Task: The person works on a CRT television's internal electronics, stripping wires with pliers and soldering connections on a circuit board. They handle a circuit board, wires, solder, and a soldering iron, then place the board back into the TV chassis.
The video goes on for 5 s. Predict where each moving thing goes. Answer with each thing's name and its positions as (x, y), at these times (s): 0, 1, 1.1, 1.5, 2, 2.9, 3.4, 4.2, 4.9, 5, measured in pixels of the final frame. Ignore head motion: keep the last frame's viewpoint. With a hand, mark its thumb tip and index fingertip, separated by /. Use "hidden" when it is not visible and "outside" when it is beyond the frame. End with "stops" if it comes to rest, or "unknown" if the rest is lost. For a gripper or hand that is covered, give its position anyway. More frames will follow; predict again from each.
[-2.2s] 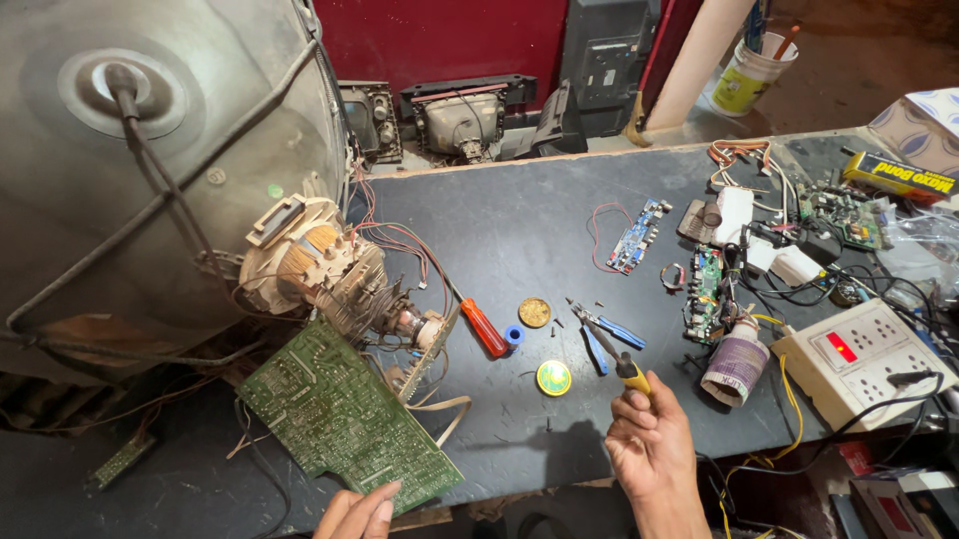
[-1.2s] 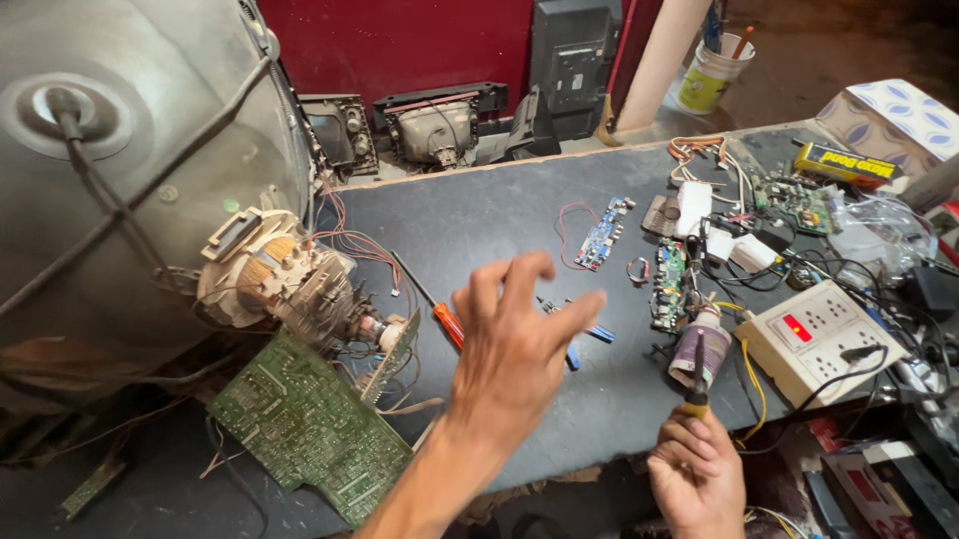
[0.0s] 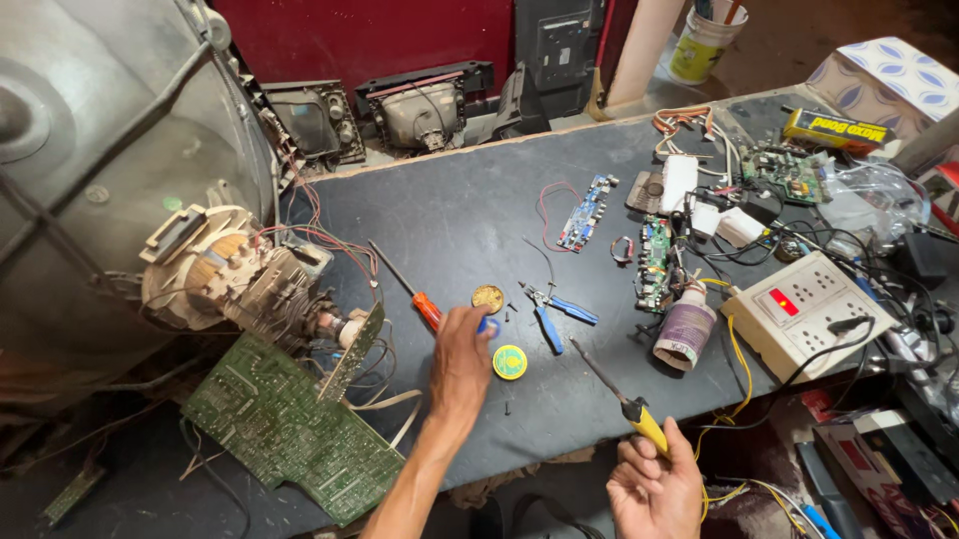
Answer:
yellow soldering iron: (635, 412) outside outside outside outside outside (379, 499) (355, 490) (345, 488) (345, 486)
blue spool of solder: (487, 326) outside outside outside outside outside outside outside outside outside
left hand: (487, 333)/(487, 312) outside/(269, 526) outside outside outside outside outside outside outside outside
right hand: (673, 422)/(648, 428) outside outside outside outside outside (437, 504)/(398, 496) (399, 489)/(369, 495) (394, 486)/(365, 500) (393, 485)/(363, 502)

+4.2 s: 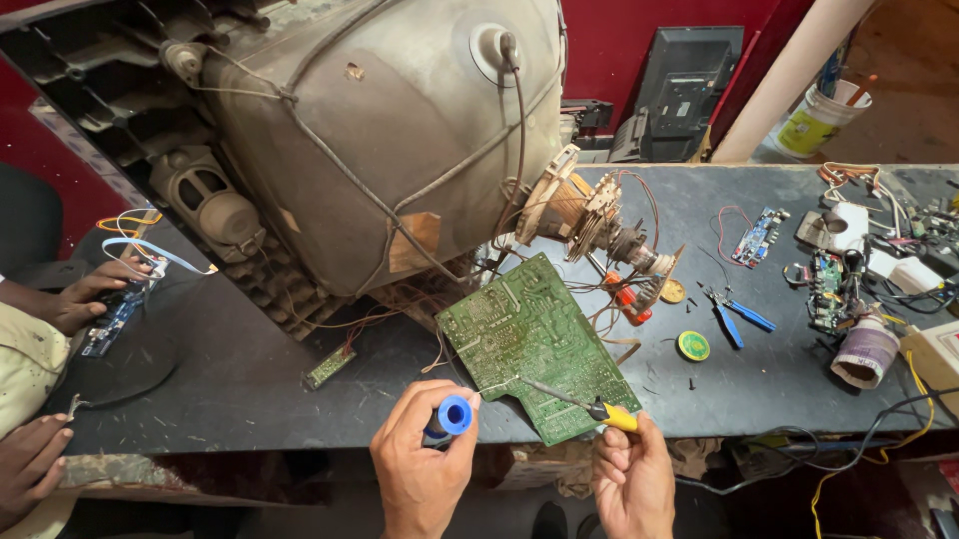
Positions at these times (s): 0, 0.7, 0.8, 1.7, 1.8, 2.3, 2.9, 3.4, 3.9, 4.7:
yellow soldering iron: (602, 412) (600, 406) (600, 404) (599, 402) (599, 402) (600, 400) (598, 399) (598, 399) (609, 403) outside
blue spool of solder: (450, 419) (443, 409) (446, 408) (442, 406) (443, 405) (444, 403) (443, 403) (443, 402) (444, 408) (702, 442)
left hand: (473, 400)/(460, 395) (469, 394)/(457, 387) (471, 394)/(457, 388) (469, 392)/(456, 387) (469, 391)/(456, 387) (468, 390)/(456, 386) (468, 389)/(455, 385) (466, 389)/(455, 383) (472, 398)/(460, 390) (717, 451)/(722, 429)
right hand: (644, 416)/(618, 416) (645, 410)/(622, 416) (644, 409)/(621, 417) (645, 407)/(620, 414) (645, 406)/(620, 414) (646, 405)/(618, 409) (645, 403)/(618, 406) (644, 401)/(618, 405) (655, 408)/(630, 407) outside

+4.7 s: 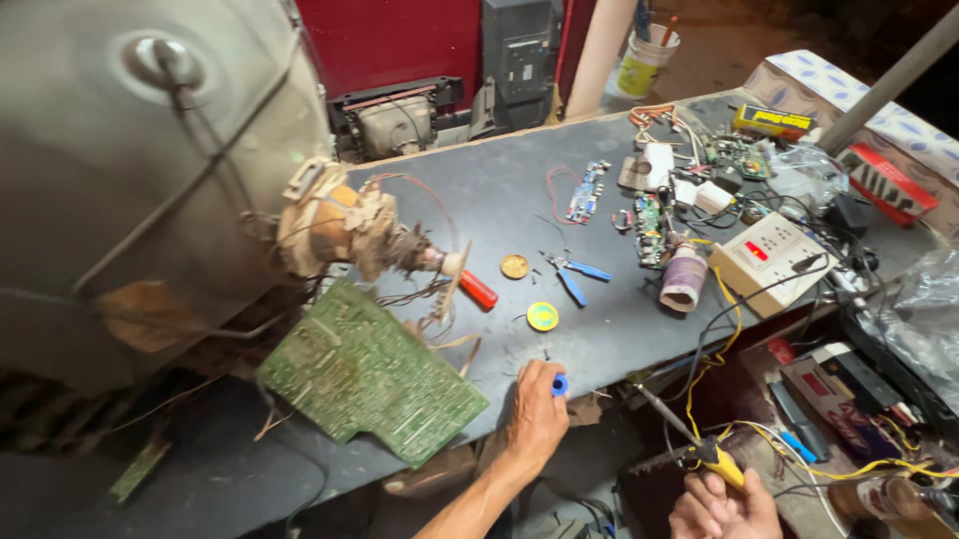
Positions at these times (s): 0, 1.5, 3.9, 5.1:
yellow soldering iron: (707, 452) (699, 314) hidden (569, 451)
blue spool of solder: (557, 385) (606, 331) stops
short black wire piece: hidden (538, 255) hidden (346, 431)
left hand: (562, 393)/(562, 372) (541, 263)/(534, 264) (503, 351)/(501, 336) (334, 449)/(325, 441)
right hand: (754, 473)/(720, 488) (738, 315)/(713, 313) unknown

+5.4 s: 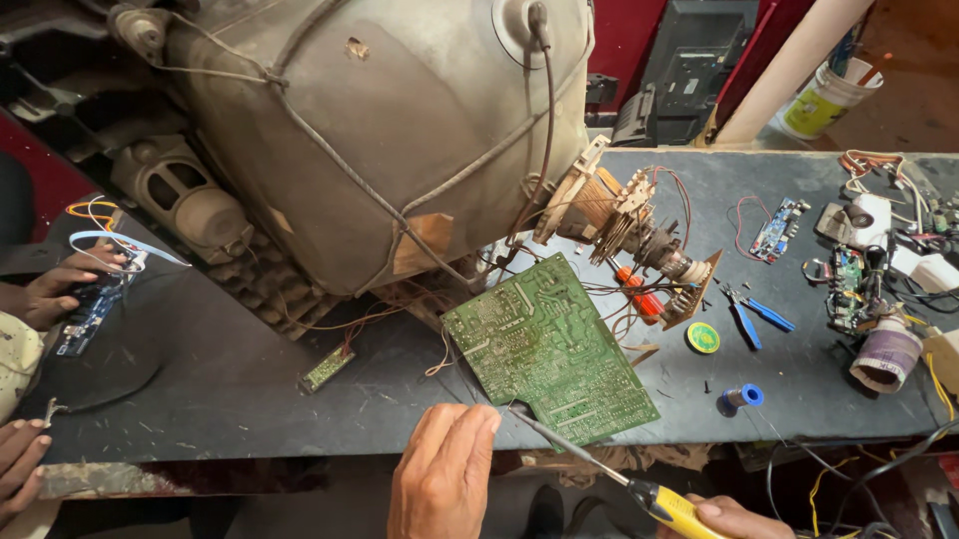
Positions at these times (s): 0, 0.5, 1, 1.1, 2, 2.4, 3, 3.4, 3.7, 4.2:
yellow soldering iron: (649, 497) (649, 494) (650, 495) (649, 493) (654, 486) (650, 477) (646, 472) stops
right hand: (710, 502)/(675, 506) (713, 518)/(706, 492) (723, 533)/(706, 500) (729, 532)/(708, 498) (737, 528)/(715, 498) (731, 511)/(711, 489) (730, 506)/(707, 487) stops

